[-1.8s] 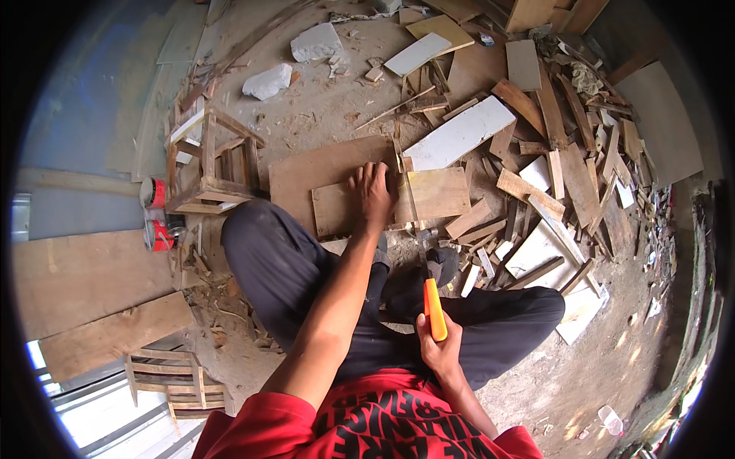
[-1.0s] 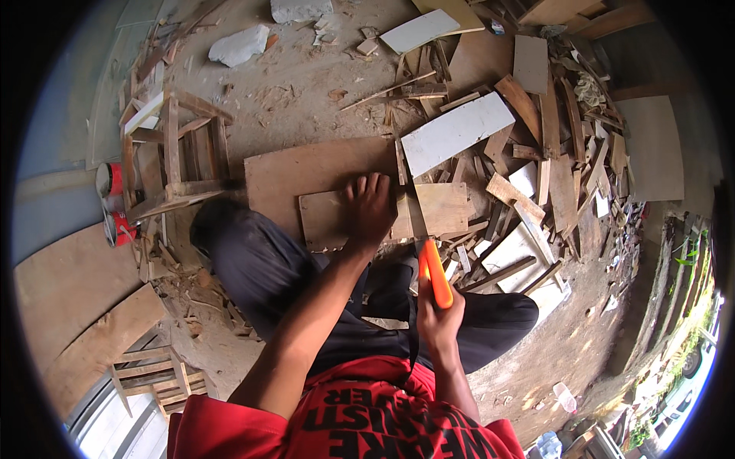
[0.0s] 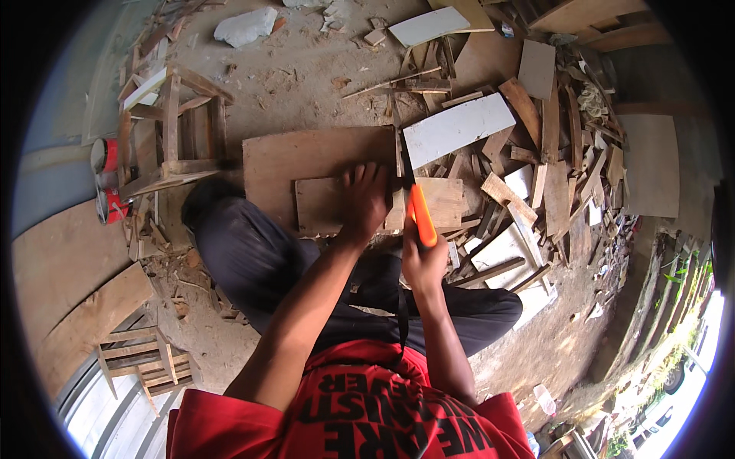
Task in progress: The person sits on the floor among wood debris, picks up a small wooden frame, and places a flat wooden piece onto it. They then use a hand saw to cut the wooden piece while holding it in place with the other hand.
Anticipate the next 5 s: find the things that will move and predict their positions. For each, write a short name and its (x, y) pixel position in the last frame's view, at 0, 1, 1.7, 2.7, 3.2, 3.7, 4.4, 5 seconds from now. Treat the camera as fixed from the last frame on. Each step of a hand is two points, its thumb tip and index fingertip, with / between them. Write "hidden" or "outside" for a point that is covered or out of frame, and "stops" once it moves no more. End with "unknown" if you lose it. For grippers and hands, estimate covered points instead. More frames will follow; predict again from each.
hand saw with orange handle: (412, 186) (428, 269) (426, 277) (435, 273) (434, 283) (430, 274) (429, 266) (424, 212)
left hand: (387, 181)/(383, 175) (397, 182)/(396, 167) (390, 183)/(388, 156) (395, 174)/(388, 147) (395, 175)/(390, 147) (397, 178)/(389, 149) stops
right hand: (409, 225)/(409, 233) (421, 311)/(419, 315) (418, 324)/(419, 322) (433, 326)/(433, 313) (425, 333)/(428, 331) (421, 327)/(425, 328) (419, 318)/(426, 319) (417, 256)/(421, 258)

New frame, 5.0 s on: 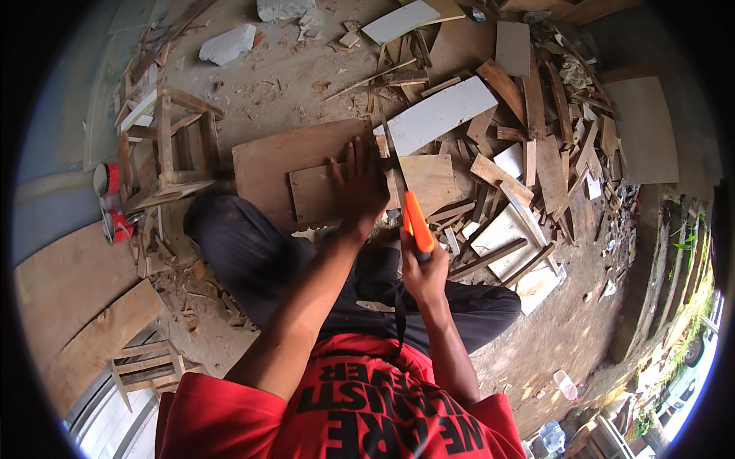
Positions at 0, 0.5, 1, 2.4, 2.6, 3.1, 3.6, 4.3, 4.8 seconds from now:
hand saw with orange handle: (407, 193) (408, 212) (410, 182) (397, 206) (400, 206) (401, 213) (402, 210) (398, 200) (403, 199)
left hand: (380, 172)/(370, 144) (378, 170)/(371, 141) (377, 163)/(369, 133) (381, 173)/(379, 157) (383, 173)/(378, 155) (383, 170)/(377, 148) (385, 170)/(377, 142) (380, 166)/(370, 141) (385, 158)/(375, 142)
right hand: (404, 236)/(409, 239) (400, 258)/(406, 261) (411, 226)/(414, 227) (387, 247)/(393, 251) (397, 236)/(401, 250) (396, 239)/(401, 255) (397, 235)/(403, 253) (394, 230)/(403, 249) (399, 227)/(405, 244)

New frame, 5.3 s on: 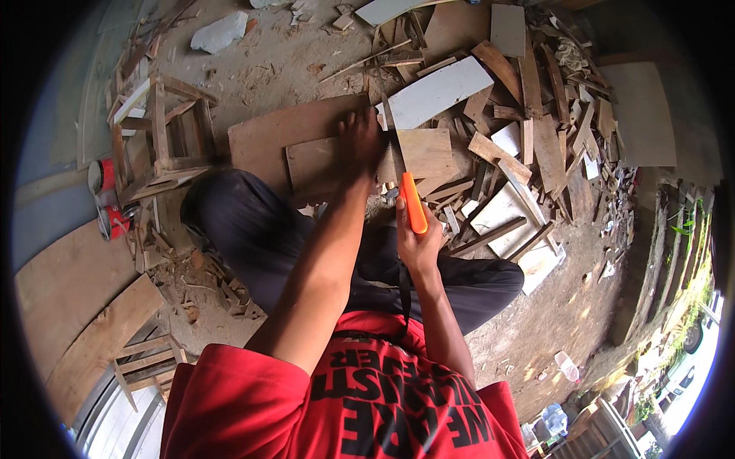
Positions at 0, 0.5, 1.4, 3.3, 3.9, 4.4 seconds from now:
hand saw with orange handle: (404, 173) (420, 254) (416, 240) (402, 157) (450, 240) (440, 236)
narrow flat wooden plank: (370, 160) (369, 159) (369, 161) (370, 153) (367, 144) (368, 161)
left hand: (380, 125)/(373, 116) (377, 122)/(373, 115) (380, 124)/(374, 115) (383, 123)/(371, 111) (381, 112)/(371, 94) (386, 164)/(369, 131)
right hand: (400, 201)/(406, 218) (423, 292)/(429, 307) (416, 271)/(422, 283) (398, 193)/(401, 195) (440, 275)/(436, 282) (425, 272)/(428, 281)

